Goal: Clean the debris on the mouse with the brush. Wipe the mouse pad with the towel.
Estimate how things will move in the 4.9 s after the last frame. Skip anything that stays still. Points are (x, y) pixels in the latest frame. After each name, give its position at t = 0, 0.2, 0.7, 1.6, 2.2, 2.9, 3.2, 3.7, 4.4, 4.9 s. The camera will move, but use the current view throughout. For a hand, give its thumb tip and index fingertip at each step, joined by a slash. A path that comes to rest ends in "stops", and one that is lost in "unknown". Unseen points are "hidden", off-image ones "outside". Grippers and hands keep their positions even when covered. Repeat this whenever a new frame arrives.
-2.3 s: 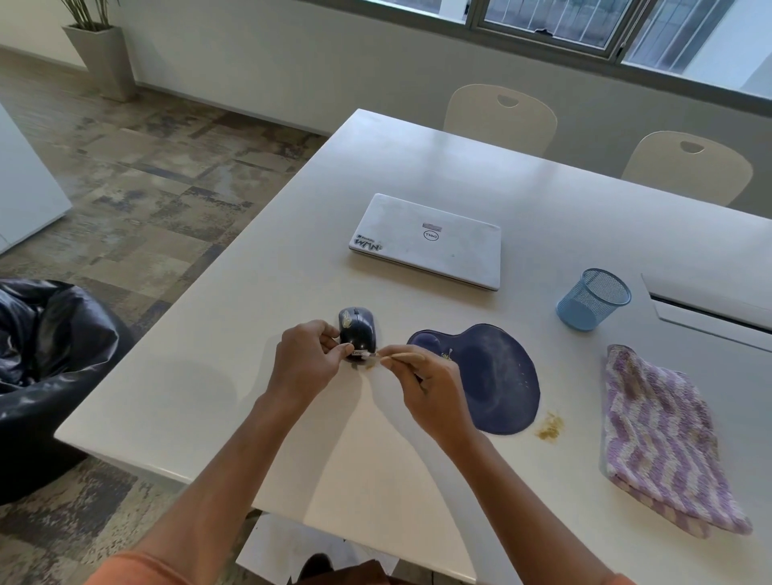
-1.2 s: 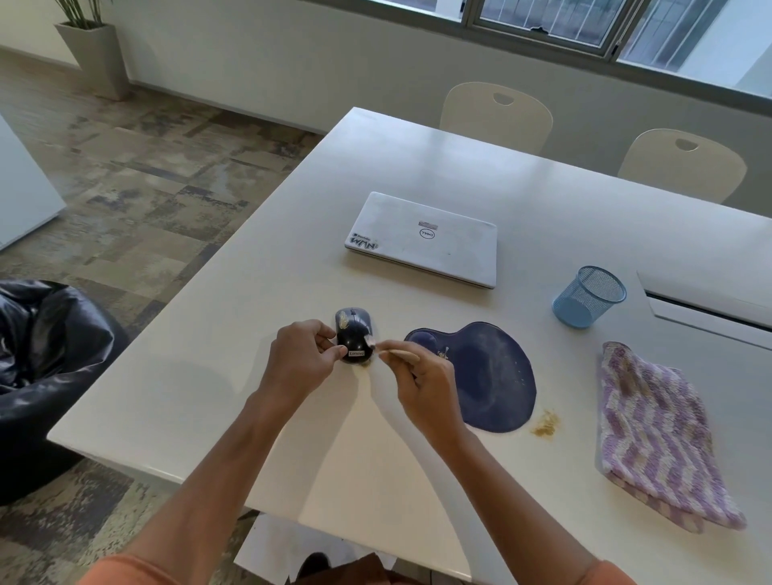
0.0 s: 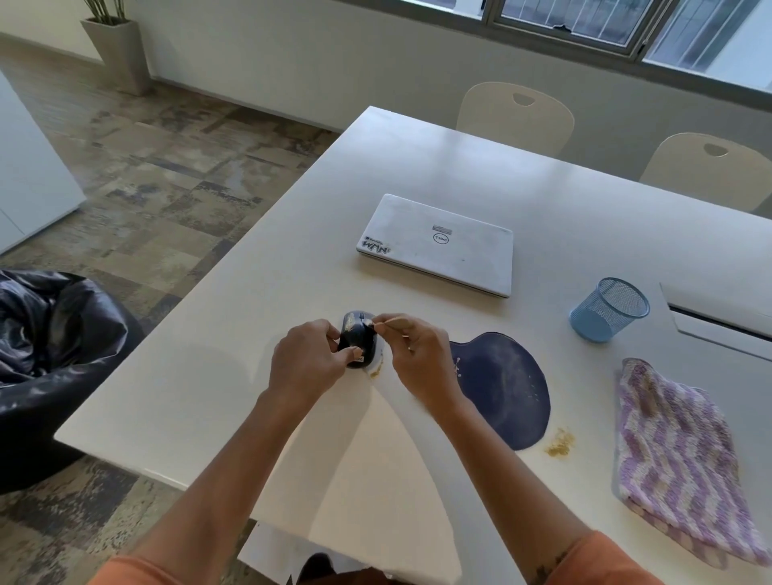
small wooden-handled brush: (393, 327) (396, 315) (391, 348) (393, 359) (378, 393) (500, 341) (558, 342) (555, 344) (567, 353) (570, 363)
left hand: (360, 348)/(340, 339) (358, 349)/(338, 341) (362, 350)/(340, 342) (345, 353)/(333, 344) (334, 357)/(331, 345) (447, 351)/(444, 323) (532, 374)/(529, 338) (564, 397)/(552, 364) (616, 400)/(607, 366) (641, 436)/(644, 407)
right hand: (386, 327)/(380, 327) (393, 311)/(389, 312) (389, 347)/(380, 336) (391, 357)/(380, 343) (386, 392)/(368, 378) (497, 345)/(508, 343) (556, 342)/(571, 347) (576, 356)/(571, 358) (641, 369)/(644, 357) (676, 414)/(704, 401)

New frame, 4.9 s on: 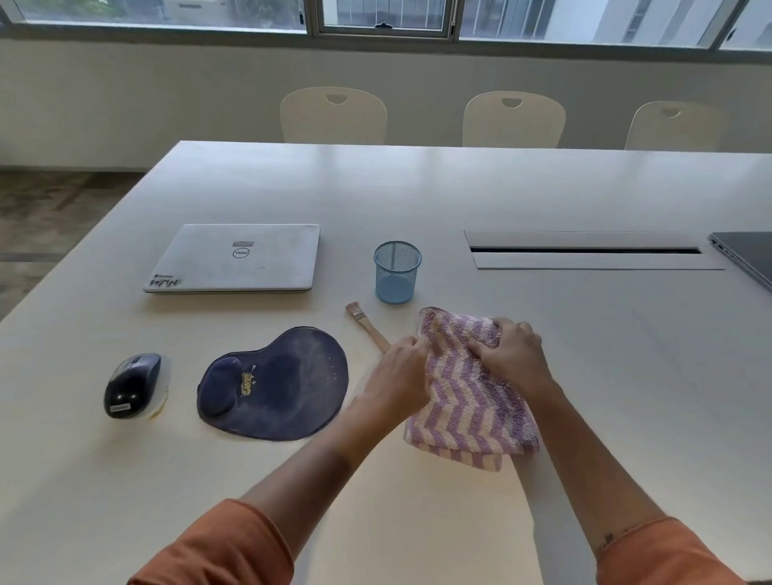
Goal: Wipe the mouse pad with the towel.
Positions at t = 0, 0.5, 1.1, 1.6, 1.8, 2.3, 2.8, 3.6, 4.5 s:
purple and white zigzag towel: (470, 387) (469, 394) (410, 423) (261, 445) (236, 438) (243, 426) (240, 419) (274, 435) (279, 473)
left hand: (429, 376)/(429, 349) (418, 385)/(427, 349) (389, 418)/(391, 365) (276, 437)/(310, 406) (270, 439)/(300, 411) (274, 421)/(287, 411) (265, 408)/(275, 395) (216, 403)/(211, 377) (214, 404)/(207, 383)
right hand: (468, 345)/(495, 324) (475, 350)/(484, 334) (410, 345)/(408, 316) (291, 347)/(287, 343) (271, 344)/(275, 331) (264, 330)/(278, 321) (275, 325)/(278, 319) (257, 357)/(252, 357) (252, 397)/(238, 410)

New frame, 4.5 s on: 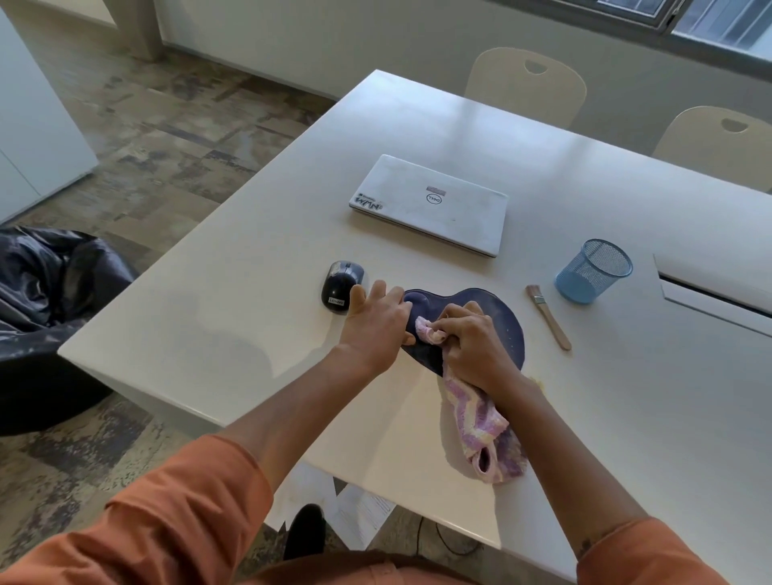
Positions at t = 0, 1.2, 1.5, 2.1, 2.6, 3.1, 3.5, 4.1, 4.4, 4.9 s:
purple and white zigzag towel: (478, 416) (471, 398) (461, 392) (456, 391) (451, 438) (470, 456) (468, 445) (466, 460) (453, 437) (446, 391)
right hand: (440, 338)/(428, 344) (445, 311)/(446, 314) (440, 321)/(433, 313) (447, 323)/(442, 325) (435, 345)/(429, 345) (426, 363)/(424, 366) (431, 366)/(423, 372) (436, 372)/(431, 373) (440, 351)/(433, 350) (451, 320)/(446, 322)

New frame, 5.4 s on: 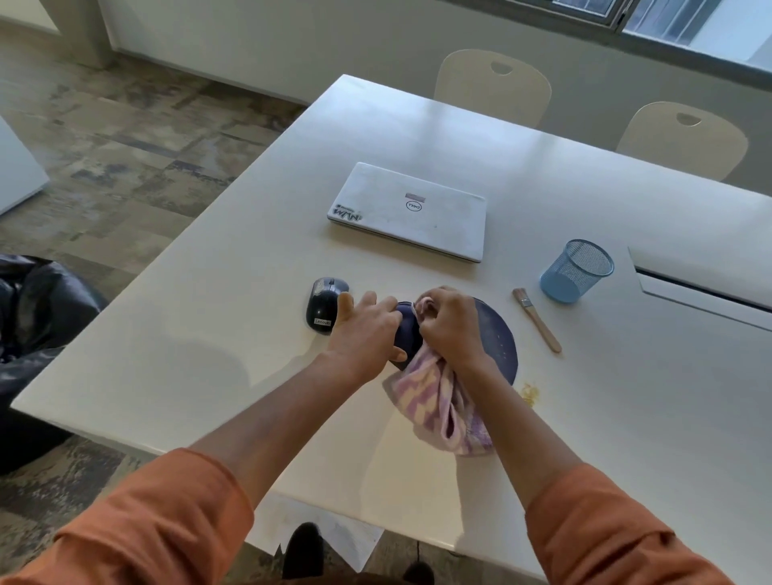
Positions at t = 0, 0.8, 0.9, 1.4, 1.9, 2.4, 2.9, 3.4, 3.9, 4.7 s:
purple and white zigzag towel: (437, 394) (436, 400) (434, 409) (436, 403) (425, 452) (421, 419) (440, 381) (426, 392) (427, 439) (437, 393)
left hand: (405, 350)/(393, 325) (406, 350)/(395, 327) (405, 350)/(394, 328) (404, 349)/(393, 326) (405, 338)/(414, 306) (407, 352)/(423, 309) (408, 340)/(415, 324) stops
right hand: (422, 314)/(419, 312) (425, 323)/(421, 323) (427, 328)/(421, 328) (432, 329)/(426, 334) (428, 351)/(426, 341) (453, 345)/(446, 339) (478, 316)/(475, 314) (465, 337)/(460, 330) (461, 355)/(471, 349) (480, 332)/(488, 329)

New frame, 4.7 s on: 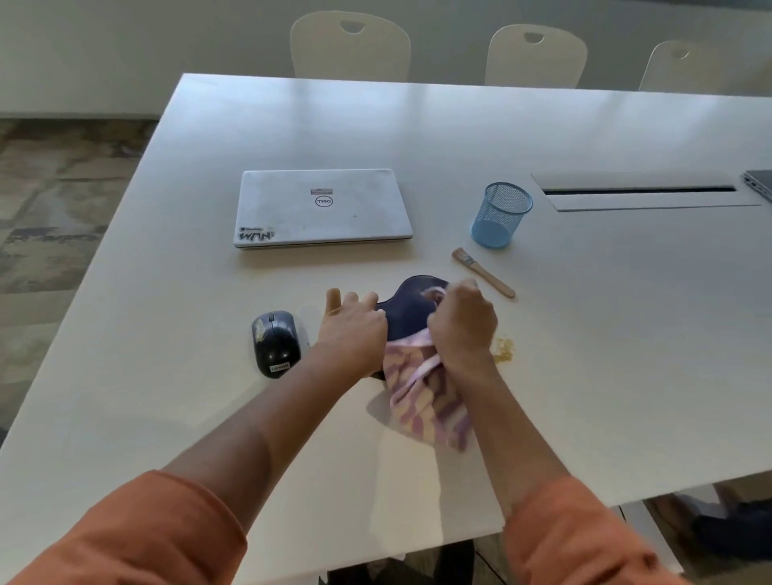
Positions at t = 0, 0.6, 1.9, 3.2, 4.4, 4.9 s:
purple and white zigzag towel: (422, 384) (416, 393) (422, 363) (422, 368) (432, 397) (420, 454)
right hand: (441, 308)/(447, 302) (442, 301)/(453, 300) (432, 288)/(433, 287) (430, 304)/(428, 298) (428, 325)/(421, 321) (422, 359)/(414, 362)

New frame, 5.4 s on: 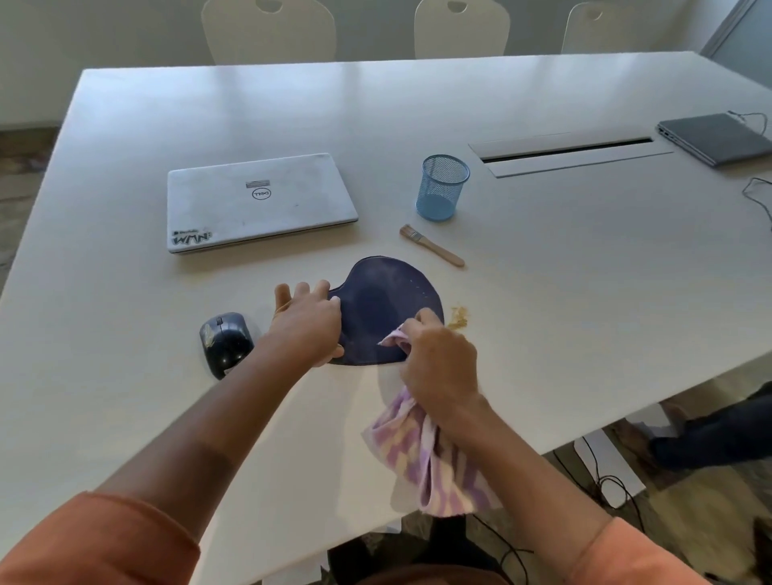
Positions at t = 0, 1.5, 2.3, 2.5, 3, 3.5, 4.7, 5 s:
purple and white zigzag towel: (422, 446) (434, 416) (419, 418) (409, 385) (416, 406) (460, 352) (476, 400) (500, 404)
right hand: (410, 341)/(404, 342) (427, 323)/(421, 321) (411, 340)/(400, 336) (414, 299)/(408, 293) (413, 315)/(420, 303) (439, 275)/(436, 265) (420, 335)/(406, 331) (439, 338)/(423, 334)

